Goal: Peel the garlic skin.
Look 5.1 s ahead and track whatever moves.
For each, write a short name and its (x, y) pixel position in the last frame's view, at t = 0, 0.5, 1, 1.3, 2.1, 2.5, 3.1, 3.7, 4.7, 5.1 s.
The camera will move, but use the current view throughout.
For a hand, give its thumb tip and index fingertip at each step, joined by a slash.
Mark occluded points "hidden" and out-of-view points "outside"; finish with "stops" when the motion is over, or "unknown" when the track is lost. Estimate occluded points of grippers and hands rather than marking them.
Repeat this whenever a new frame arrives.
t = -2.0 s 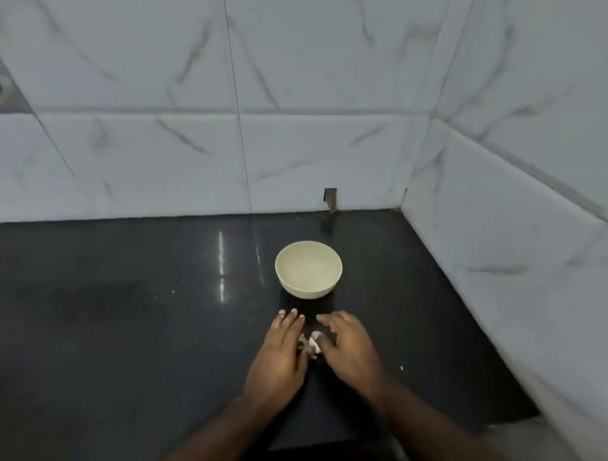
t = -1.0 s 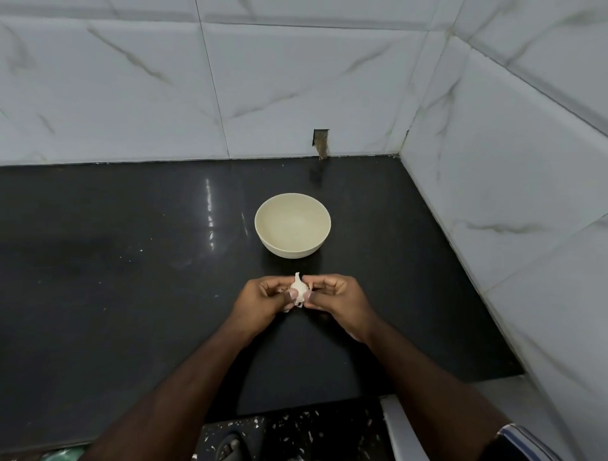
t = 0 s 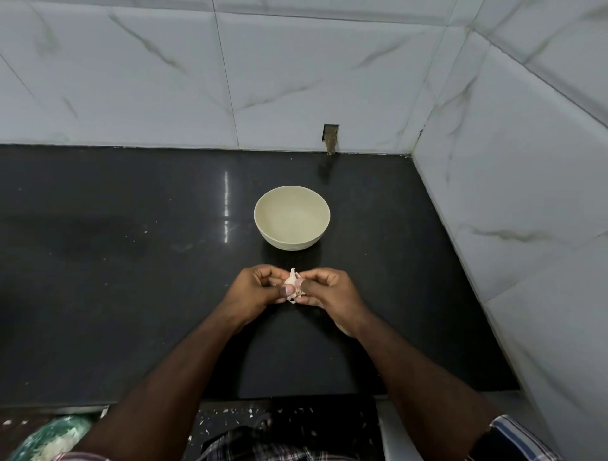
white garlic bulb: (293, 285) (294, 279) (294, 282) (293, 280) (292, 281) (288, 275) stops
left hand: (293, 290)/(293, 280) (295, 288)/(295, 277) (294, 286)/(296, 277) (293, 286)/(296, 275) (290, 283)/(295, 274) (283, 273)/(292, 270) (289, 278)/(290, 273) (286, 274)/(290, 273) (288, 267)/(289, 267) (291, 272)/(289, 271)
right hand: (300, 283)/(295, 279) (300, 282)/(295, 276) (300, 281)/(296, 279) (299, 279)/(295, 275) (298, 281)/(293, 278) (293, 276)/(292, 271) (299, 278)/(294, 275) (311, 290)/(302, 279) (291, 272)/(291, 266) (298, 279)/(292, 273)

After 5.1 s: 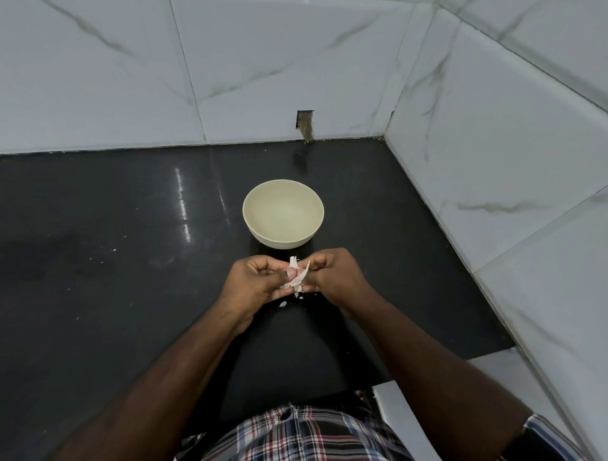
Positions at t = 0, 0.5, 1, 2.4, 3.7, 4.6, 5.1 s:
white garlic bulb: (295, 275) (295, 270) (293, 274) (306, 274) (309, 265) (307, 260) (298, 271)
left hand: (295, 273)/(294, 271) (289, 270)/(297, 264) (285, 271)/(288, 266) (308, 277)/(307, 261) (312, 264)/(309, 256) (307, 254)/(302, 255) (299, 264)/(300, 260)
right hand: (302, 278)/(295, 273) (305, 274)/(296, 266) (305, 279)/(301, 275) (312, 266)/(308, 261) (362, 246)/(356, 239) (333, 261)/(332, 252) (361, 261)/(350, 256)

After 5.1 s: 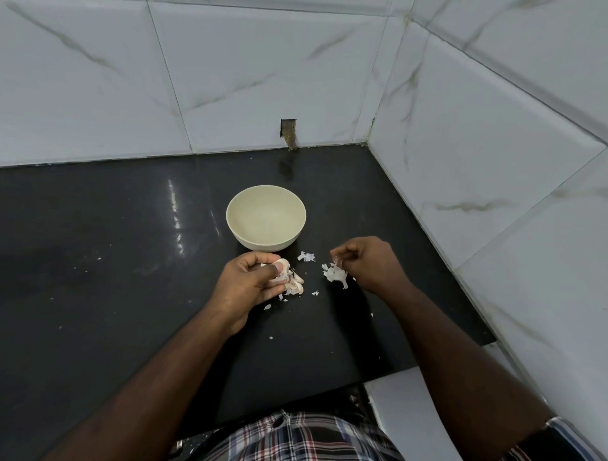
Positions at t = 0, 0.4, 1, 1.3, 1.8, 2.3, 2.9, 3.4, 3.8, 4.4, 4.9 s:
left hand: (281, 266)/(283, 263) (284, 273)/(280, 259) (285, 275)/(286, 259) (285, 265)/(282, 261) (287, 270)/(280, 267) (276, 276)/(280, 260) (286, 276)/(281, 268) (275, 275)/(277, 266) (270, 272)/(274, 265) (264, 274)/(271, 262) (270, 271)/(273, 266)
right hand: (343, 262)/(332, 257) (337, 255)/(327, 246) (297, 270)/(292, 262) (280, 278)/(282, 256) (290, 272)/(292, 271) (325, 262)/(318, 261) (280, 275)/(279, 262) (290, 273)/(280, 264) (286, 278)/(280, 267) (272, 279)/(269, 268) (270, 275)/(273, 267)

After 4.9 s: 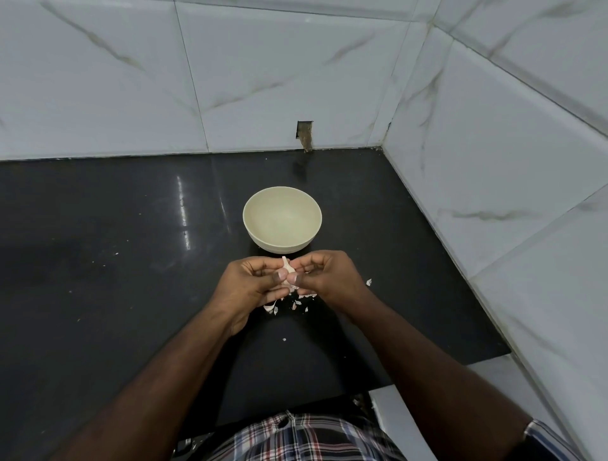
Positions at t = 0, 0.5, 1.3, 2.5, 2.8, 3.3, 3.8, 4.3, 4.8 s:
right hand: (287, 277)/(289, 269) (299, 271)/(293, 270) (290, 273)/(289, 269) (285, 280)/(286, 278) (290, 279)/(287, 276) (295, 277)/(291, 273) (282, 287)/(285, 281) (291, 281)/(289, 278) (281, 282)/(286, 282)

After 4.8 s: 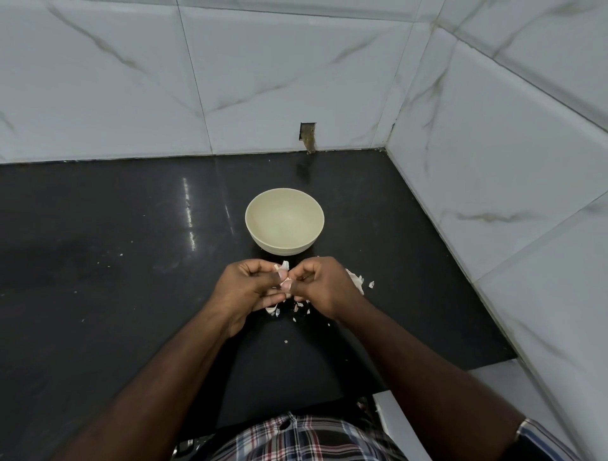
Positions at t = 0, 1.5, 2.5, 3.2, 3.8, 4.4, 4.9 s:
white garlic bulb: (284, 279) (286, 280) (286, 281) (286, 283) (280, 286) (280, 286) (275, 296)
left hand: (286, 273)/(285, 273) (284, 270)/(286, 273) (284, 269)/(282, 272) (283, 267)/(280, 273) (284, 267)/(278, 278) (278, 272)/(276, 270) (273, 289)/(283, 278)
right hand: (283, 284)/(288, 284) (285, 284)/(289, 282) (298, 279)/(292, 279) (293, 277)/(293, 273) (282, 285)/(287, 287) (298, 277)/(295, 270) (283, 275)/(282, 271)

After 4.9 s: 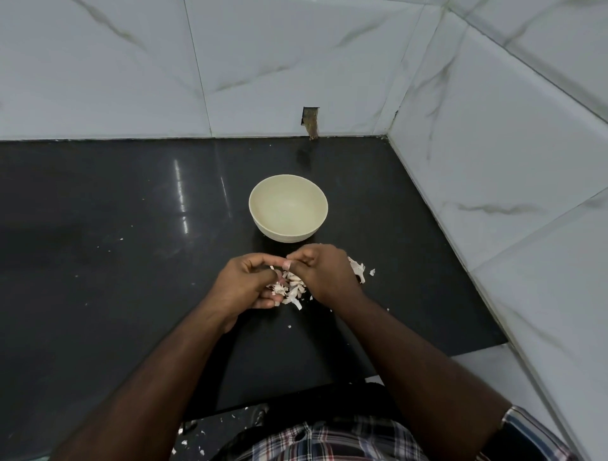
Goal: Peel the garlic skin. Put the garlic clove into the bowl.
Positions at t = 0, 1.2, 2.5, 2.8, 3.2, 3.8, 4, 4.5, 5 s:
white garlic bulb: (280, 283) (315, 276) (308, 281) (308, 281) (308, 281) (292, 288) (289, 289) (294, 289) (300, 290)
papery white garlic skin: (357, 269) hidden (387, 263) (381, 266) stops
left hand: (277, 275)/(288, 265) (300, 277)/(304, 274) (317, 278)/(309, 269) (314, 280)/(306, 272) (309, 282)/(304, 276) (289, 285)/(289, 269) (285, 287)/(286, 272) (290, 287)/(290, 270) (297, 288)/(297, 282)
right hand: (287, 262)/(286, 258) (329, 271)/(325, 259) (332, 265)/(325, 264) (318, 268)/(307, 257) (324, 286)/(324, 284) (304, 294)/(297, 279) (306, 288)/(299, 288) (307, 282)/(308, 281) (307, 287)/(304, 284)

